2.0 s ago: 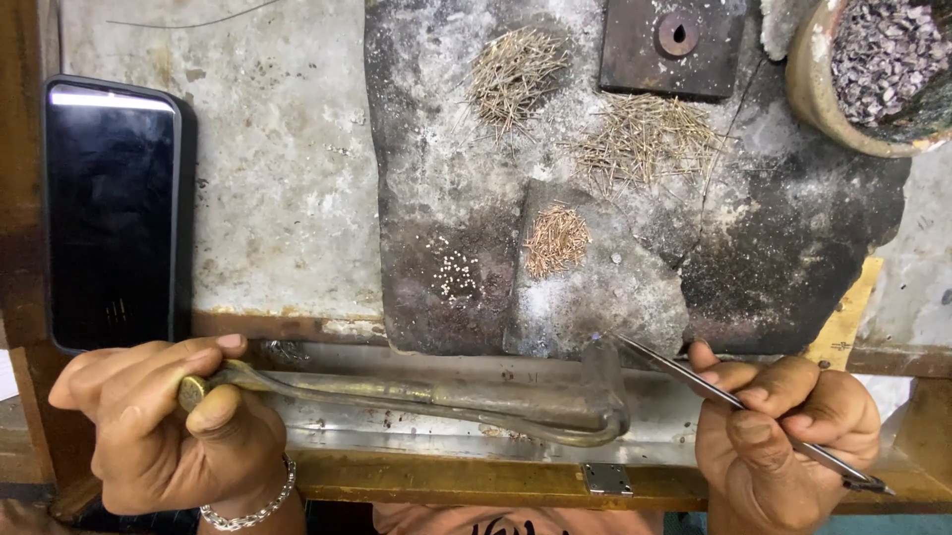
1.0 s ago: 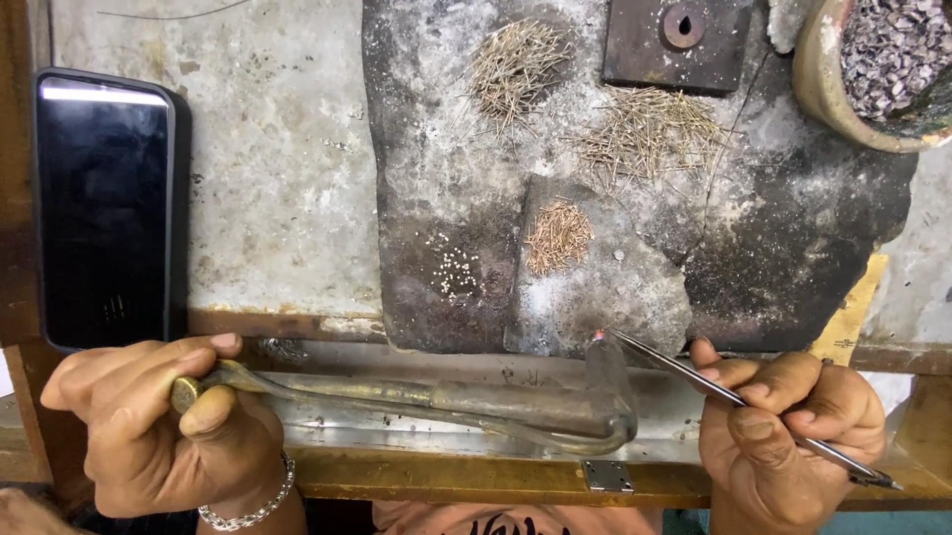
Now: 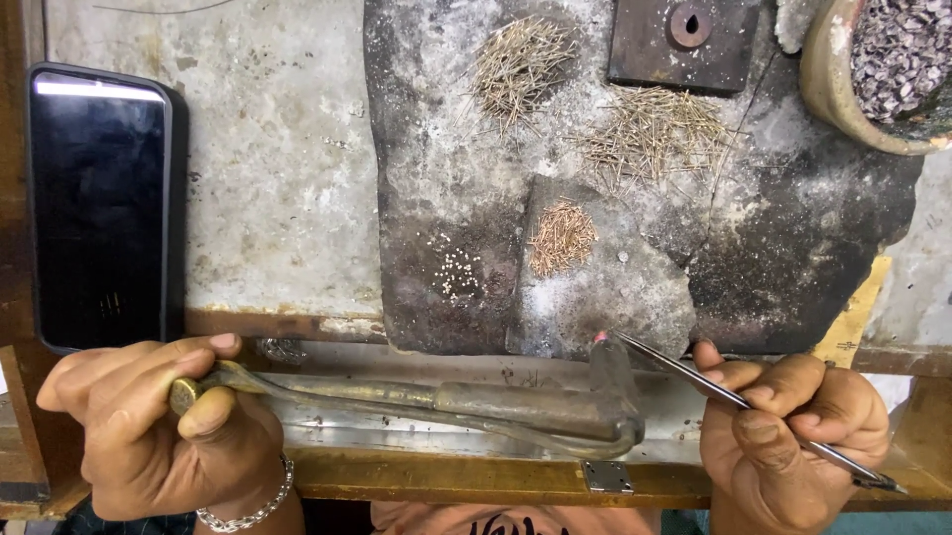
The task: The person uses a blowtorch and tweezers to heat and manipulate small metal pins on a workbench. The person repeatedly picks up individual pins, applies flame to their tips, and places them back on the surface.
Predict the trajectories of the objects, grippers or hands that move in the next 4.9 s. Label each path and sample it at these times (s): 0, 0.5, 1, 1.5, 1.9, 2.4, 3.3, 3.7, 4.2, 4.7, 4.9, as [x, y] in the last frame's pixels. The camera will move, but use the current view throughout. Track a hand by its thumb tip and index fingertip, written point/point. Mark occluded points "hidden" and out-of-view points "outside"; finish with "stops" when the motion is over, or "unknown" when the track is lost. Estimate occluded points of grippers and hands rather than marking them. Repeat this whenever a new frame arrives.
brass blowtorch: [428, 398] [385, 387] [372, 361] [371, 349] [383, 346] [383, 345] [395, 353] [415, 369] [417, 373] [405, 369] [410, 367]
steel tweezers: [759, 412] [759, 412] [704, 475] [822, 485] [798, 416] [789, 400] [783, 388] [787, 406] [779, 413] [788, 406] [784, 404]
small metal pin: hidden hidden hidden hidden hidden hidden [611, 284] [608, 313] [604, 315] hidden hidden
left hand: [209, 409]/[202, 363] [166, 410]/[161, 371] [153, 400]/[148, 367] [152, 397]/[144, 361] [178, 385]/[173, 357] [177, 380]/[172, 353] [189, 388]/[185, 358] [208, 397]/[200, 354] [209, 400]/[203, 355] [191, 400]/[189, 366] [197, 398]/[194, 361]
right hand: [756, 418]/[799, 431] [759, 423]/[800, 433] [655, 470]/[696, 473] [806, 523]/[879, 504] [760, 412]/[839, 431] [752, 394]/[821, 415] [761, 387]/[822, 401] [758, 403]/[832, 414] [747, 408]/[812, 424] [762, 410]/[830, 422] [756, 404]/[820, 418]

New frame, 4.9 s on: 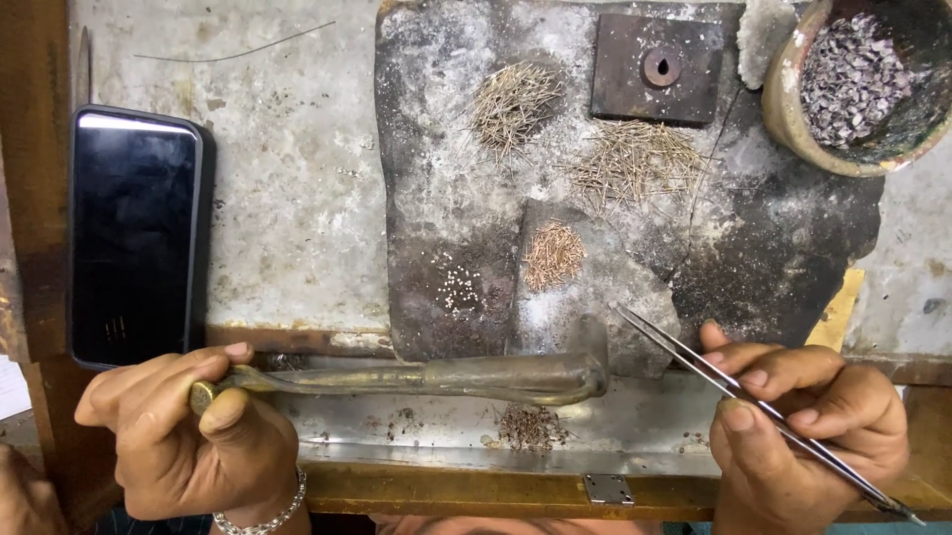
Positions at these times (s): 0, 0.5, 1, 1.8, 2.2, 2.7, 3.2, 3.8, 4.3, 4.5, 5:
brass blowtorch: [414, 379] [439, 368] [457, 373] [454, 373] [446, 379] [445, 383] [430, 381] [461, 365] [466, 377] stops
steel tweezers: [765, 412] [763, 416] [755, 443] [764, 432] [706, 442] [719, 447] [746, 433] [755, 438] [767, 437] stops
left hand: [221, 406]/[216, 374] [250, 402]/[239, 373] [270, 407]/[257, 373] [267, 409]/[251, 371] [256, 410]/[247, 372] [257, 410]/[245, 374] [238, 411]/[226, 374] [277, 391]/[257, 378] [270, 407]/[250, 386] [275, 412]/[251, 386] [262, 402]/[250, 387]
right hand: [739, 411]/[798, 424] [734, 414]/[793, 430] [713, 436]/[762, 463] [727, 429]/[794, 442] [683, 478]/[707, 492] [718, 499]/[782, 484] [733, 449]/[803, 470] [737, 454]/[804, 469] [755, 445]/[814, 460] [755, 438]/[816, 462] [740, 453]/[813, 466]

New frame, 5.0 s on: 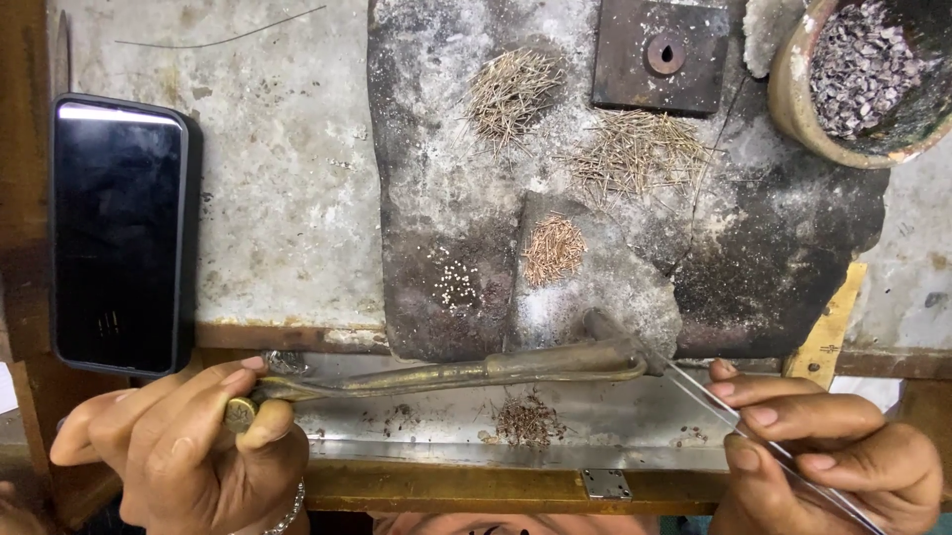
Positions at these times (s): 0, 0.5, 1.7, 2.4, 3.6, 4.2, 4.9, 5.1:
brass blowtorch: [458, 372] [453, 371] [440, 386] [447, 383] [451, 385] [411, 379] [416, 386] [418, 387]
steel tweezers: [766, 440] [768, 434] [756, 431] [754, 431] [754, 459] [741, 459] [714, 458] [713, 459]
left hand: [248, 401]/[236, 386] [222, 395]/[224, 386] [229, 410]/[225, 381] [249, 412]/[237, 369] [254, 407]/[243, 374] [207, 412]/[199, 380] [216, 414]/[206, 378] [218, 413]/[209, 376]
right hand: [737, 449]/[812, 461] [758, 439]/[824, 462] [737, 442]/[813, 459] [724, 446]/[801, 456] [729, 464]/[803, 481] [712, 471]/[787, 479] [706, 474]/[770, 486] [704, 474]/[772, 487]

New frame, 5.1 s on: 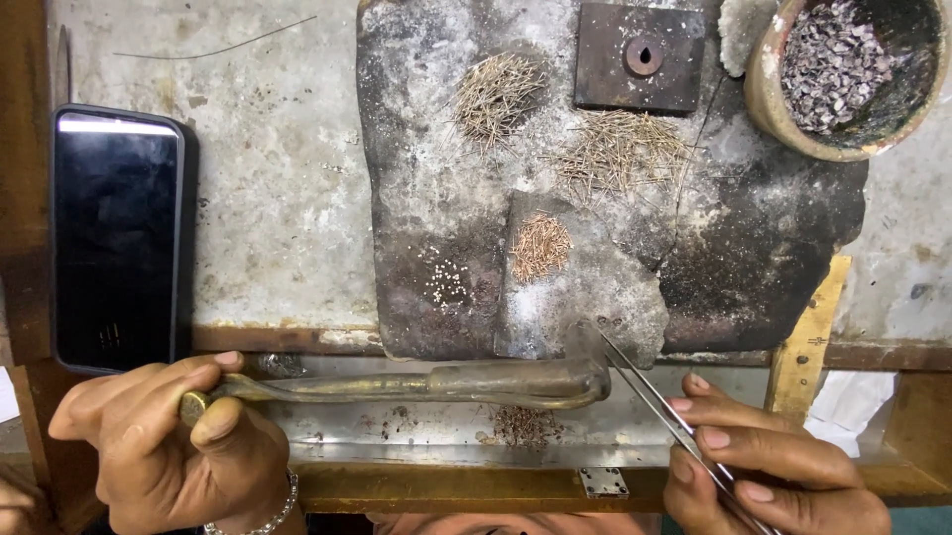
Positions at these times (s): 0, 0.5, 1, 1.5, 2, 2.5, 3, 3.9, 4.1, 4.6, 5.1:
brass blowtorch: [414, 386] [387, 378] [349, 363] [330, 352] [330, 352] [360, 358] [375, 362] [380, 361] [377, 360] [382, 362] [391, 371]
steel tweezers: [702, 450] [698, 455] [731, 446] [655, 430] [663, 421] [743, 435] [748, 458] [787, 347] [786, 342] [786, 398] [758, 401]
left hand: [217, 412]/[208, 377] [182, 412]/[182, 380] [131, 419]/[136, 388] [112, 418]/[113, 390] [112, 418]/[113, 390] [150, 416]/[152, 388] [173, 413]/[172, 387] [185, 402]/[183, 384] [177, 414]/[177, 378] [185, 401]/[183, 379] [193, 406]/[189, 379]
right hand: [695, 466]/[759, 476] [702, 499]/[763, 490] [719, 468]/[803, 482] [619, 431]/[673, 433] [636, 418]/[674, 465] [719, 442]/[800, 480] [715, 456]/[795, 478] [782, 334]/[837, 351] [780, 325]/[841, 347] [757, 398]/[818, 412] [748, 414]/[783, 415]

